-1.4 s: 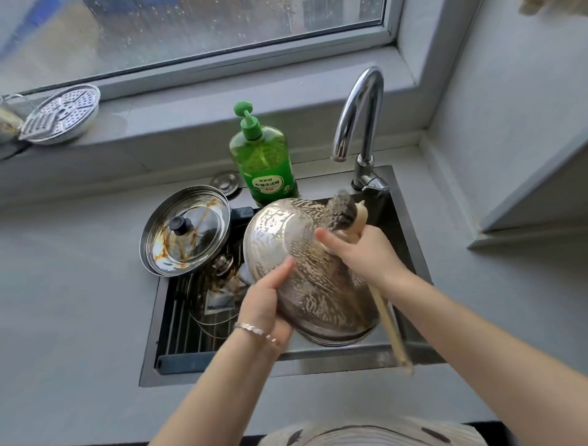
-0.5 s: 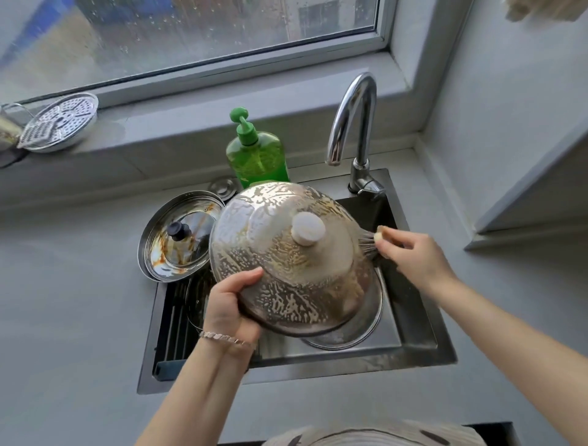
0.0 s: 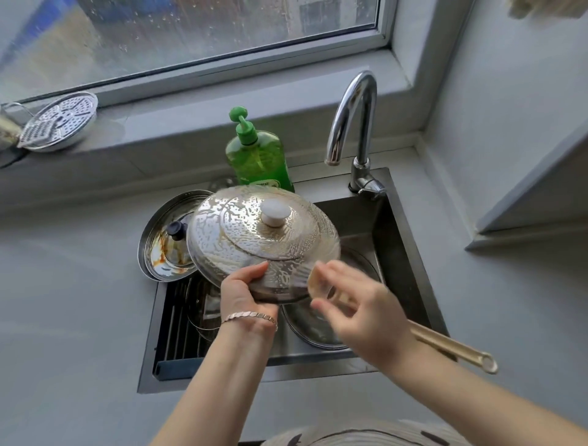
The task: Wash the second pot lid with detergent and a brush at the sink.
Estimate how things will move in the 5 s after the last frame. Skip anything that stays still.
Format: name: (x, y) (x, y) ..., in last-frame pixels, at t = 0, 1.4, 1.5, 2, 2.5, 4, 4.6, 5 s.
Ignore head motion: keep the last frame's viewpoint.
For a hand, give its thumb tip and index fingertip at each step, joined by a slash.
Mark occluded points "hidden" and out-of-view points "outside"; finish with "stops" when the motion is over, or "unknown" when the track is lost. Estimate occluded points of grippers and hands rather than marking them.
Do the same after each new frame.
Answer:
steel pot lid with white knob: (264, 241) (316, 265) (333, 250) (348, 262) (328, 293) (329, 286) (356, 306) (351, 304)
wooden-handled dish brush: (318, 282) (378, 239) (410, 218) (435, 234) (408, 229) (341, 264) (347, 230) (323, 238)
left hand: (274, 264)/(272, 253) (314, 311)/(307, 299) (324, 299)/(317, 309) (320, 280)/(284, 239) (285, 333)/(297, 312) (307, 334)/(302, 286) (317, 344)/(324, 304) (312, 343)/(320, 296)
right hand: (310, 303)/(312, 262) (374, 227)/(376, 245) (403, 203)/(406, 233) (404, 255)/(414, 254) (411, 248)/(403, 233) (353, 271)/(335, 252) (357, 239)/(343, 220) (336, 255)/(319, 230)

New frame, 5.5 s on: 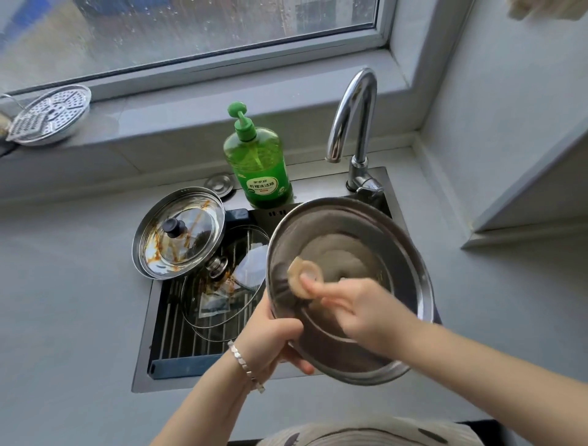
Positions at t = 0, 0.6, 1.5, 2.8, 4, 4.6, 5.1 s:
steel pot lid with white knob: (349, 287) (328, 271) (308, 259) (306, 265) (299, 240) (290, 237) (308, 259)
wooden-handled dish brush: (303, 278) (321, 275) (347, 276) (384, 251) (325, 277) (327, 296) (356, 240)
left hand: (305, 340)/(315, 303) (299, 328)/(300, 286) (276, 315)/(279, 279) (250, 244)/(255, 251) (286, 309)/(285, 268) (281, 307)/(276, 264) (293, 322)/(288, 277)
right hand: (324, 296)/(297, 269) (342, 288)/(319, 260) (365, 288)/(342, 265) (366, 274)/(377, 247) (348, 289)/(317, 270) (345, 306)/(322, 299) (373, 252)/(351, 236)

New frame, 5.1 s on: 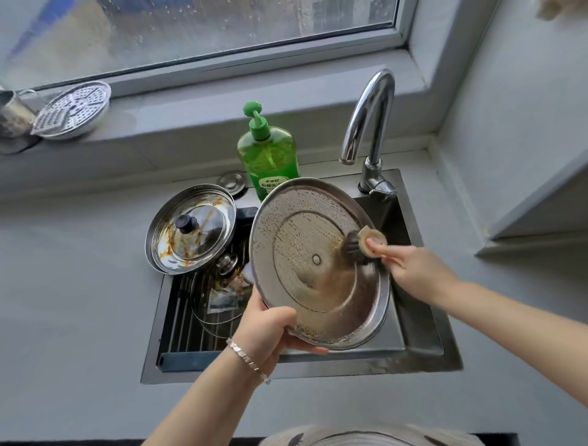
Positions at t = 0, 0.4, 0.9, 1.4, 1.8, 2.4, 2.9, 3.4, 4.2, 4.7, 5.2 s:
steel pot lid with white knob: (318, 262) (310, 253) (339, 291) (338, 295) (345, 303) (302, 263) (305, 261) (343, 327) (338, 298) (314, 273) (342, 275)
wooden-handled dish brush: (367, 244) (351, 280) (354, 230) (343, 209) (332, 214) (366, 271) (382, 217) (340, 200) (326, 209) (377, 275) (398, 241)
left hand: (302, 324)/(297, 279) (301, 317)/(290, 269) (318, 351)/(318, 298) (305, 340)/(313, 282) (299, 338)/(312, 272) (297, 315)/(263, 264) (284, 303)/(269, 284) (299, 269)/(287, 277) (277, 259)/(288, 257) (263, 263)/(271, 261) (310, 267)/(309, 262)
right hand: (384, 256)/(362, 240) (363, 294)/(343, 276) (378, 231)/(347, 216) (355, 219)/(343, 199) (343, 228)/(328, 208) (372, 282)/(368, 261) (369, 259)/(380, 218) (362, 235)/(341, 195) (340, 231)/(330, 200) (383, 285)/(376, 269) (407, 251)/(400, 235)

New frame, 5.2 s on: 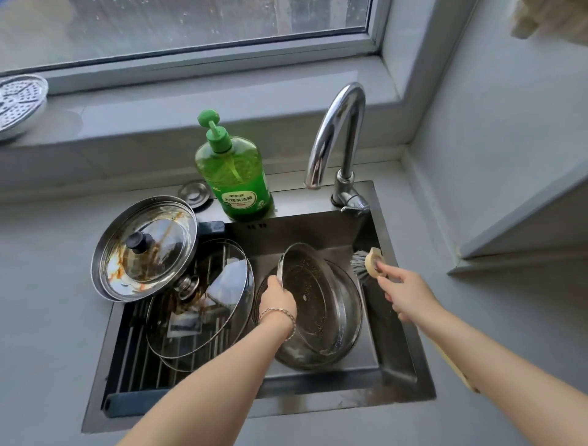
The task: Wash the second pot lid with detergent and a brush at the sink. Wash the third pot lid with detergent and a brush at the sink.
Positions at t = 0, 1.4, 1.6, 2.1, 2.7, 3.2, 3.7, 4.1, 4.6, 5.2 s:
steel pot lid with white knob: (312, 299) (324, 288) stops
wooden-handled dish brush: (371, 263) (232, 170) (232, 164) (234, 169) (269, 251) (270, 275) (259, 265) (267, 233) (350, 239) (339, 204)
glass pot lid with black knob: (144, 248) (144, 248) (144, 248) (144, 248) (144, 248) (130, 249) (125, 248) (127, 263) (280, 335) (285, 339)
left hand: (279, 290)/(278, 284) (226, 110)/(233, 131) (224, 107)/(232, 124) (226, 107)/(231, 125) (143, 276)/(136, 279) (138, 249)/(123, 247) (141, 238)/(129, 236) (146, 242)/(132, 237) (276, 316)/(262, 284) (255, 259)/(249, 299)
right hand: (380, 275)/(373, 256) (240, 182)/(230, 183) (238, 178)/(229, 180) (242, 182)/(235, 184) (278, 261)/(267, 268) (277, 284)/(268, 281) (269, 276)/(255, 282) (254, 258)/(266, 279) (315, 278)/(331, 287) (324, 235)/(349, 248)

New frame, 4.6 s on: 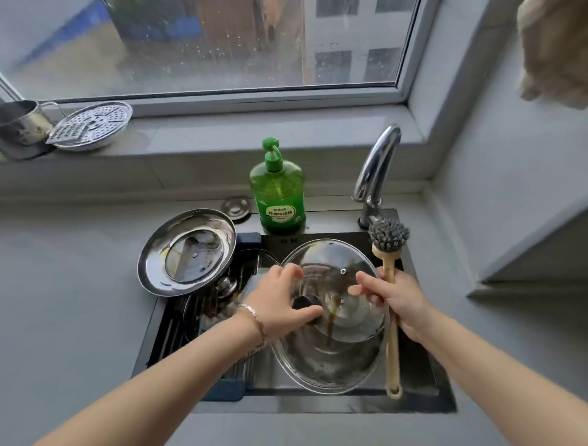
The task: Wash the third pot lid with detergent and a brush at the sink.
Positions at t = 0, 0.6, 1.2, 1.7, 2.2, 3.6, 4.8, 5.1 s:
wooden-handled dish brush: (388, 243) (380, 214) (326, 232) (348, 227) (316, 260) (353, 265) (316, 280) (303, 295)
glass pot lid with black knob: (328, 315) (336, 316) (332, 272) (336, 296) (327, 299) (320, 301) (330, 308) (333, 316)
left hand: (318, 306)/(305, 280) (306, 254)/(301, 286) (294, 242)/(303, 264) (294, 256)/(302, 282) (292, 258)/(298, 280) (272, 263)/(285, 289) (292, 279)/(311, 285) (307, 341)/(320, 297)
right hand: (355, 275)/(370, 281) (366, 238)/(386, 251) (329, 267)/(325, 224) (354, 237)/(345, 222) (328, 283)/(311, 259) (360, 273)/(356, 255) (329, 294)/(311, 267) (319, 311)/(300, 285)

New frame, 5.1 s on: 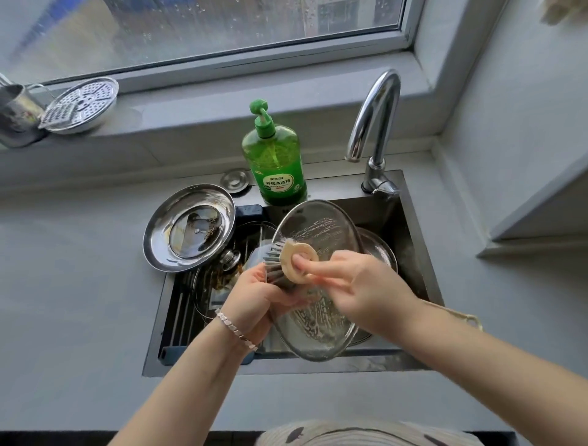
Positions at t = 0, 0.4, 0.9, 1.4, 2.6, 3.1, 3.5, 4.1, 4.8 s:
wooden-handled dish brush: (295, 262) (330, 222) (296, 258) (351, 211) (366, 220) (316, 234) (365, 223) (351, 224) (299, 232)
glass pot lid with black knob: (316, 280) (314, 287) (312, 284) (306, 277) (313, 259) (325, 298) (313, 283) stops
left hand: (303, 307)/(314, 264) (279, 316)/(315, 267) (277, 320)/(311, 266) (263, 321)/(299, 261) (289, 313)/(306, 249) (274, 215)/(302, 243) (260, 243)/(291, 267) (275, 253)/(296, 265) (303, 299)/(302, 271)
right hand: (313, 278)/(289, 252) (342, 235)/(324, 213) (315, 277)/(289, 251) (358, 219)/(350, 201) (336, 237)/(369, 209) (324, 281)/(320, 223) (370, 238)/(364, 210) (362, 235)/(348, 215) (317, 247)/(298, 220)

